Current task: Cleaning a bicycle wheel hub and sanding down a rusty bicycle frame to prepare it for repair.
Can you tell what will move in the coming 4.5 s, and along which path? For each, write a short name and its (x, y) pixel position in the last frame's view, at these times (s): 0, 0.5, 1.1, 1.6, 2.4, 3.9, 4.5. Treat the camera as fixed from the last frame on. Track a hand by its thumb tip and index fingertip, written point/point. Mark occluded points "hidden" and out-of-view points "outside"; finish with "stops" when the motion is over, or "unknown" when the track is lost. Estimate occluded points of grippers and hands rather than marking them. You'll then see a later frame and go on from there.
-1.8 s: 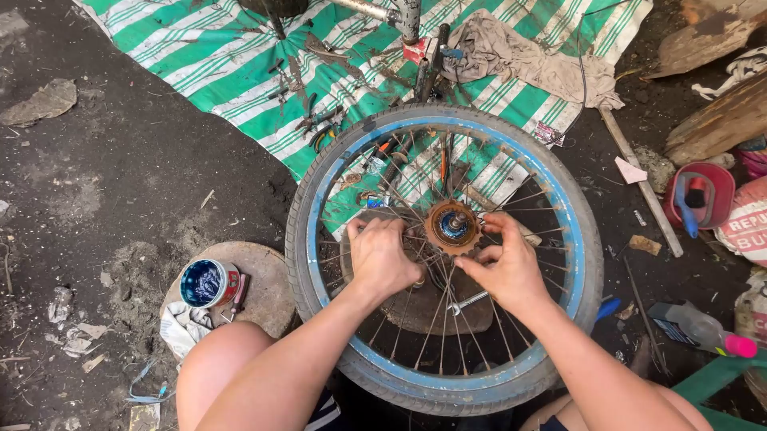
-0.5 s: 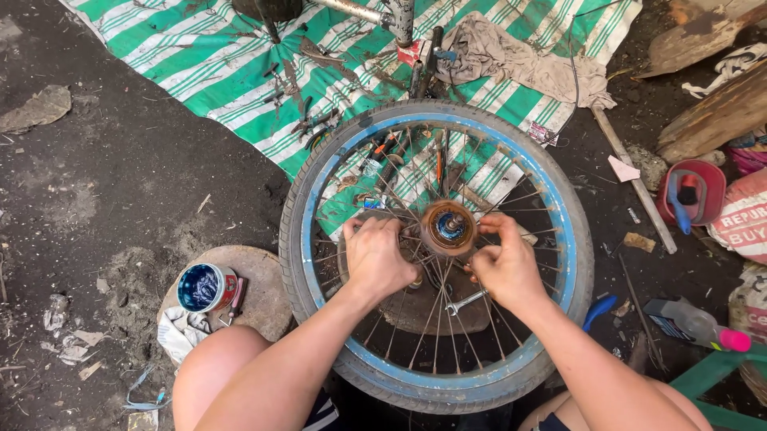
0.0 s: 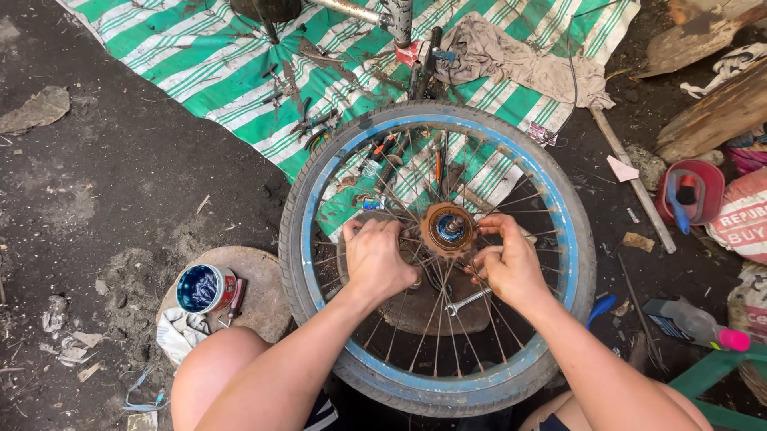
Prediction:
bicycle wheel with blue rim and rusty sprocket: (437, 256) (438, 255) (420, 233) (416, 236) stops
left hand: (410, 269)/(401, 242) (409, 268)/(400, 242) (407, 259)/(396, 235) (401, 257)/(390, 236) (400, 257)/(392, 237) (398, 259)/(392, 237) (404, 269)/(404, 222)
right hand: (497, 254)/(486, 222) (483, 258)/(489, 216) (448, 265)/(481, 214) (478, 259)/(477, 224) (465, 264)/(471, 223) (453, 264)/(477, 210) (451, 269)/(480, 214)

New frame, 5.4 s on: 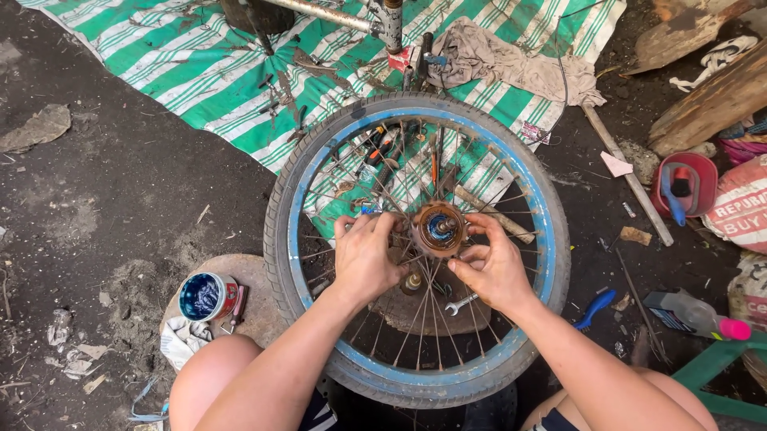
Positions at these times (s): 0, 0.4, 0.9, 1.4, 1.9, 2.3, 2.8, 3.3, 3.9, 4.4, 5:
bicycle wheel with blue rim and rusty sprocket: (417, 248) (416, 245) (415, 251) (411, 249) (412, 248) (410, 248) (324, 226) (244, 222) (309, 221) (388, 250) (398, 245)
small brown oil bottle: (411, 283) (411, 283) (411, 283) (411, 283) (411, 283) (411, 283) (411, 283) (411, 283) (420, 296) (575, 282) (545, 278)
left hand: (404, 271)/(396, 231) (403, 272)/(396, 222) (405, 274)/(401, 203) (404, 272)/(402, 205) (403, 273)/(401, 206) (398, 273)/(396, 203) (316, 249)/(298, 192) (250, 240)/(208, 203) (319, 234)/(295, 196) (387, 272)/(371, 231) (393, 291)/(377, 241)
right hand: (452, 267)/(470, 217) (462, 262)/(471, 218) (465, 261)/(470, 218) (444, 264)/(467, 213) (475, 258)/(475, 212) (479, 255)/(472, 209) (589, 252)/(584, 208) (516, 277)/(514, 237) (410, 302)/(417, 282) (565, 296)/(575, 272) (535, 282)/(551, 265)

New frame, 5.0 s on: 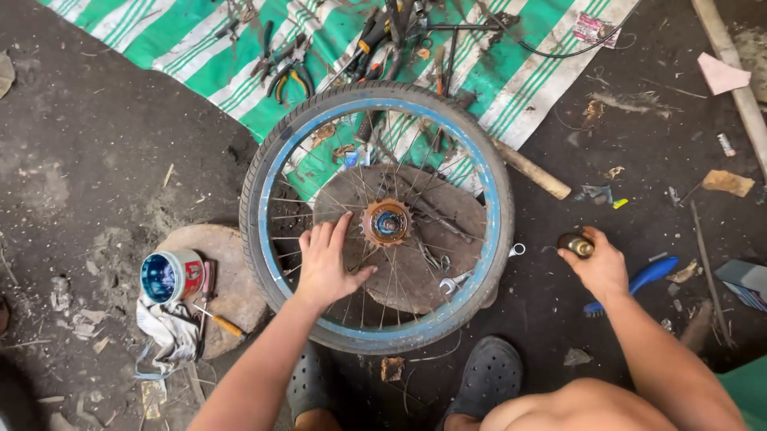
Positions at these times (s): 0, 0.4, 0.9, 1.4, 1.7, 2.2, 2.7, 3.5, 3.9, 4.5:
bicycle wheel with blue rim and rusty sprocket: (376, 217) (372, 233) (349, 258) (361, 226) (368, 218) (373, 213) (372, 214) (365, 213) stops
left hand: (370, 272)/(348, 213) (222, 258)/(245, 229) (274, 286)/(277, 224) (316, 266)/(317, 234) (340, 221)/(345, 169) (349, 250)/(365, 190) (320, 261)/(322, 221) (306, 253)/(323, 224) (307, 261)/(322, 223) (308, 264)/(322, 223)
right hand: (560, 251)/(586, 228) (625, 256)/(650, 240) (585, 375)/(593, 328) (509, 264)/(506, 239) (410, 302)/(388, 268) (396, 329)/(384, 311) (343, 284)/(347, 263) (307, 285)/(329, 260) (329, 266)/(350, 252) (309, 309)/(333, 284)

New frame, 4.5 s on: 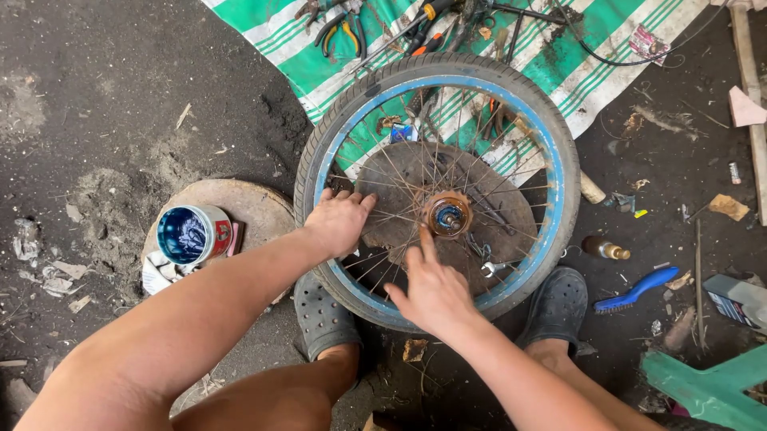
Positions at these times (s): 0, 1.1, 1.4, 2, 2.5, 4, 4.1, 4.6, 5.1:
right hand: (391, 288)/(411, 264) (476, 268)/(470, 219) (458, 286)/(458, 238) (440, 285)/(454, 239) (466, 264)/(466, 208) (439, 287)/(447, 240) (439, 288)/(440, 240) (467, 269)/(466, 216) (432, 281)/(433, 229)

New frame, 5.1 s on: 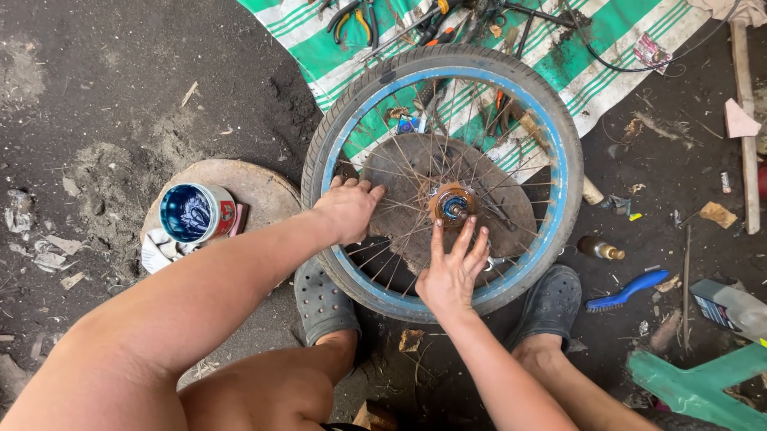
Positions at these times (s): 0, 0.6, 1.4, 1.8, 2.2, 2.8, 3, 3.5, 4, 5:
right hand: (434, 272)/(438, 220) (449, 269)/(435, 223) (477, 256)/(480, 201) (440, 280)/(455, 228) (477, 246)/(479, 191) (473, 266)/(476, 211) (488, 236)/(473, 182) (438, 281)/(455, 229) (469, 258)/(477, 204) (473, 266)/(468, 214)

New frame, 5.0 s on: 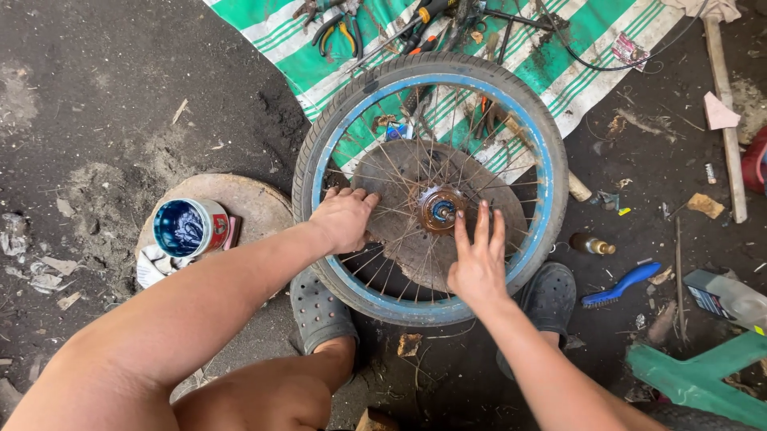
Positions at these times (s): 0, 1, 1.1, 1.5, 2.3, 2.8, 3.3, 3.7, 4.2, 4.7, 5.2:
right hand: (466, 266)/(458, 215) (486, 237)/(461, 193) (487, 230)/(458, 187) (453, 271)/(458, 221) (472, 243)/(465, 192) (417, 283)/(437, 233) (460, 254)/(466, 201) (446, 274)/(455, 225) (454, 256)/(468, 203) (416, 274)/(430, 226) (432, 280)/(446, 229)

